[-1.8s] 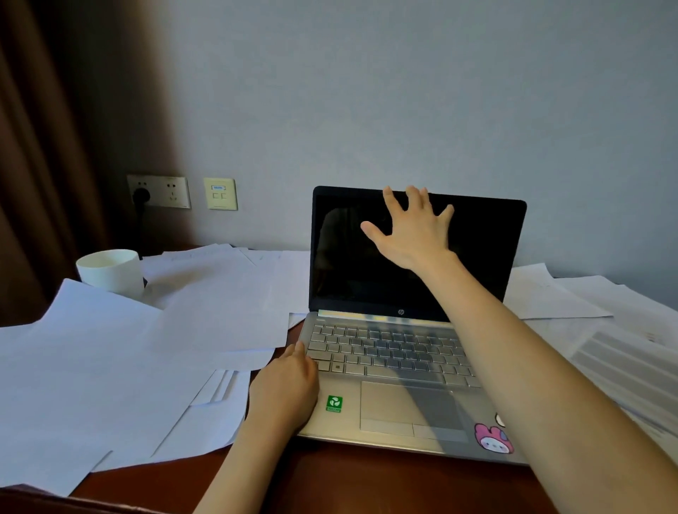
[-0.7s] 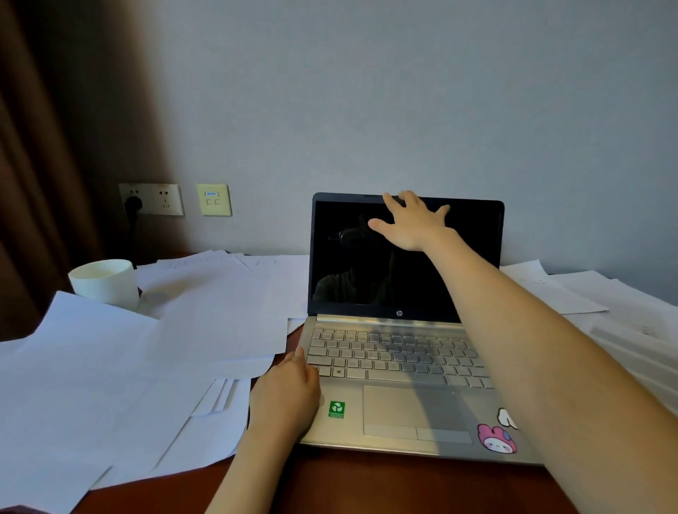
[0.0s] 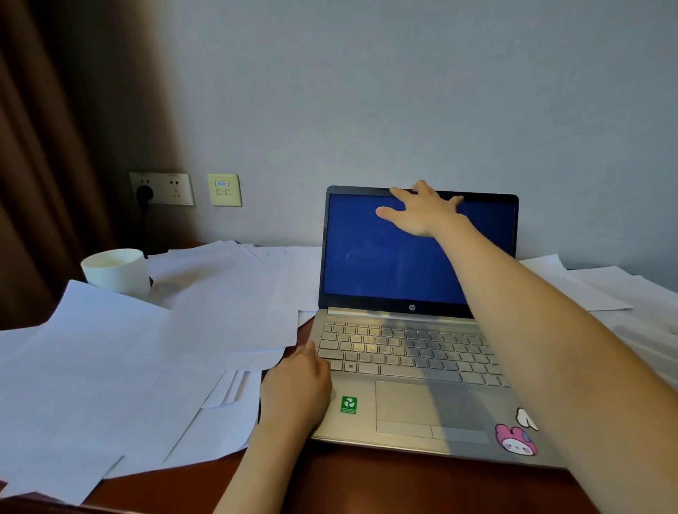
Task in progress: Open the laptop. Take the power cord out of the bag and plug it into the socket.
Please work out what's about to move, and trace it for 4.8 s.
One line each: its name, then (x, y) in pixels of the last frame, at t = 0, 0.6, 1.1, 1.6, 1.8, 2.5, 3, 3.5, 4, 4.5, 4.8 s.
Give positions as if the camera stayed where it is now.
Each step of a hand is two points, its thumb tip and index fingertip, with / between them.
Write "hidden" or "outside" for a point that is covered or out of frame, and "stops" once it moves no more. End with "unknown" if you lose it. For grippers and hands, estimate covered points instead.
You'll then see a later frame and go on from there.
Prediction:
silver laptop with stickers: (413, 321) (412, 318) (408, 311) (408, 308) (409, 307) (393, 329) stops
left hand: (314, 346)/(317, 354) (312, 353)/(317, 368) (312, 353)/(315, 341) (314, 367)/(323, 352) (325, 370)/(326, 352) (500, 342)/(493, 317) (585, 313)/(575, 298) outside outside outside outside
right hand: (379, 207)/(393, 187) (506, 304)/(518, 284) (539, 371)/(522, 357) (553, 384)/(533, 364) (547, 385)/(535, 367) (600, 361)/(595, 338) (628, 315)/(621, 308) outside outside outside outside

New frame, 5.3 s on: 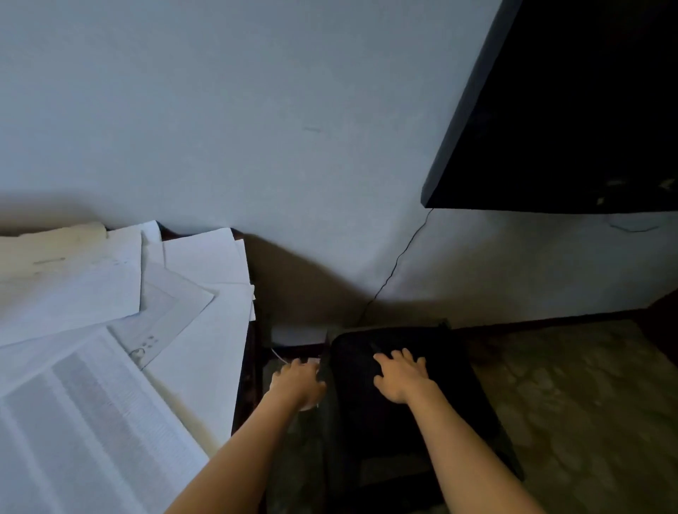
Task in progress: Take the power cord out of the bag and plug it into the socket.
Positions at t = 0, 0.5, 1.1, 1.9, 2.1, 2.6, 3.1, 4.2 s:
dark laptop bag: (403, 394) (403, 394) (393, 386) (434, 390) (450, 403) (481, 438) (494, 463) (487, 450)
left hand: (322, 381)/(316, 362) (342, 364)/(333, 362) (336, 362)/(330, 361) (344, 366)/(351, 376) (344, 383)/(353, 392) (370, 391)/(380, 408) (390, 410)/(390, 429) (360, 424)/(353, 428)
right hand: (375, 374)/(376, 350) (361, 346)/(355, 332) (356, 331)/(357, 329) (383, 347)/(382, 338) (392, 365)/(391, 353) (409, 409)/(407, 390) (392, 428)/(397, 425) (423, 429)/(407, 400)

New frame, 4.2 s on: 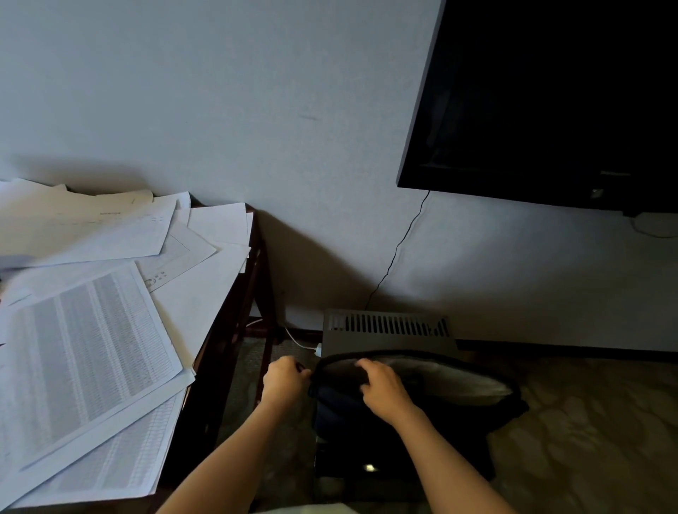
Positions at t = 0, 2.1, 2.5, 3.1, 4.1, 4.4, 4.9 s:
dark laptop bag: (415, 408) (415, 404) (409, 388) (405, 395) (413, 391) stops
black power cord with adapter: hidden hidden hidden (404, 303) (399, 325) (399, 329) (394, 333)
left hand: (306, 365)/(300, 367) (335, 376)/(336, 350) (339, 383)/(339, 355) (373, 391)/(359, 326) (379, 343)/(376, 364) (384, 338)/(381, 350) (384, 330)/(387, 341)
right hand: (361, 380)/(355, 355) (360, 395)/(363, 380) (392, 351)/(394, 354) (407, 246)/(428, 257) (417, 303)/(428, 291) (417, 330)/(424, 316) (362, 373)/(386, 333)

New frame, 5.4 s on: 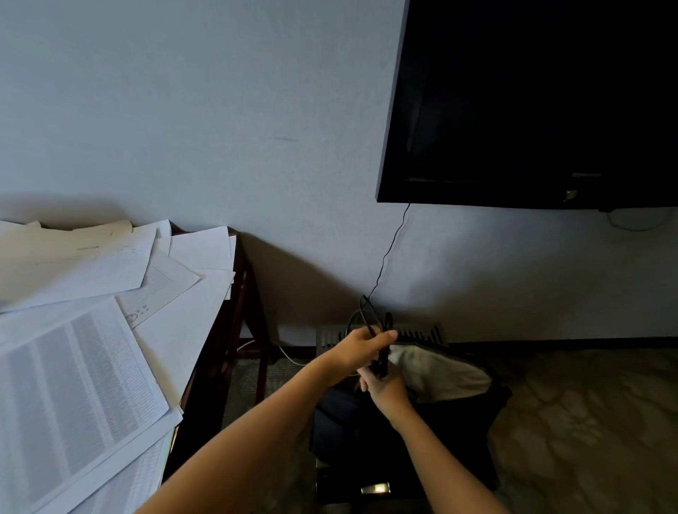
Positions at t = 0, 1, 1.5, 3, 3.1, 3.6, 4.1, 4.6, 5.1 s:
dark laptop bag: (408, 408) (390, 385) (397, 382) hidden hidden hidden hidden hidden hidden
black power cord with adapter: (376, 344) (408, 255) (410, 267) (313, 146) (277, 137) (37, 117) outside outside outside
left hand: (395, 334)/(391, 350) (340, 349)/(336, 338) (390, 317)/(373, 284) (311, 181)/(305, 145) (280, 171)/(271, 131) (59, 151)/(33, 100) outside outside outside
right hand: (358, 362)/(364, 382) (405, 235)/(407, 248) (405, 249)/(406, 262) (299, 52)/(304, 74) (254, 34)/(261, 56) outside outside outside outside

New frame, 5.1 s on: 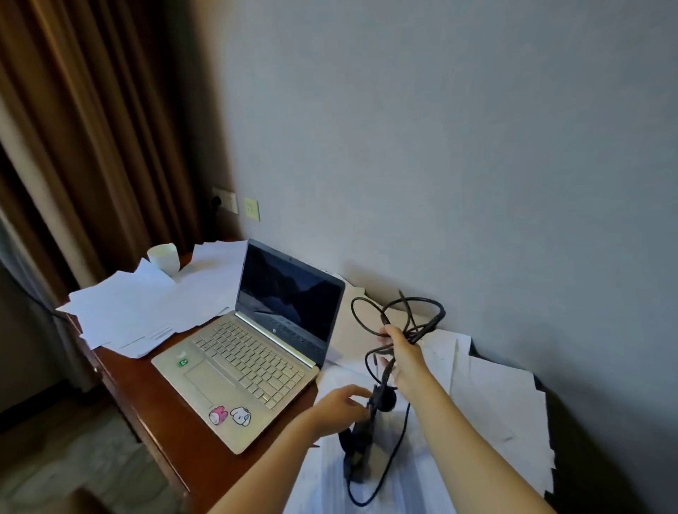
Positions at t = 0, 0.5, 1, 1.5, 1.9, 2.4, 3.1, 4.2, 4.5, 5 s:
left hand: (366, 411)/(371, 394) (350, 416)/(371, 404) (367, 424)/(382, 414) (333, 415)/(352, 418) (315, 404)/(327, 399) (314, 376)/(322, 374) (297, 376)/(313, 366) (297, 392)/(312, 368) stops
right hand: (382, 328)/(375, 336) (391, 332)/(401, 344) (378, 404)/(392, 415) (376, 339)/(366, 348) (381, 340)/(377, 345) (341, 355)/(350, 358) (327, 384)/(326, 388) (327, 378)/(323, 385) (327, 377)/(320, 383) (326, 385)/(319, 385)

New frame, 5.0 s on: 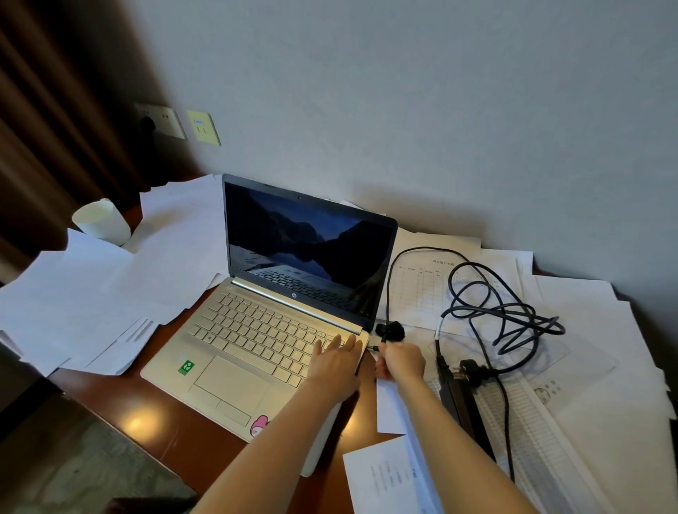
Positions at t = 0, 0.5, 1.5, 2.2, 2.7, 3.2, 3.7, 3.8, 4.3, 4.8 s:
black power cord with adapter: (468, 355) (468, 355) (469, 348) (479, 362) (490, 339) (486, 271) (467, 221) (469, 211) (419, 166) (290, 85)
left hand: (354, 373)/(360, 333) (354, 373)/(361, 333) (355, 364)/(359, 331) (451, 402)/(447, 372) (497, 352)/(479, 343) (488, 232)/(470, 234) (479, 155)/(459, 157) (478, 145)/(457, 147) (405, 94)/(381, 93) (271, 46)/(275, 51)
right hand: (383, 350)/(377, 355) (383, 343)/(379, 352) (371, 347)/(371, 365) (457, 400)/(472, 369) (483, 335)/(477, 323) (475, 294)/(476, 278) (508, 202)/(497, 190) (505, 192)/(492, 190) (450, 141)/(439, 136) (320, 84)/(319, 82)

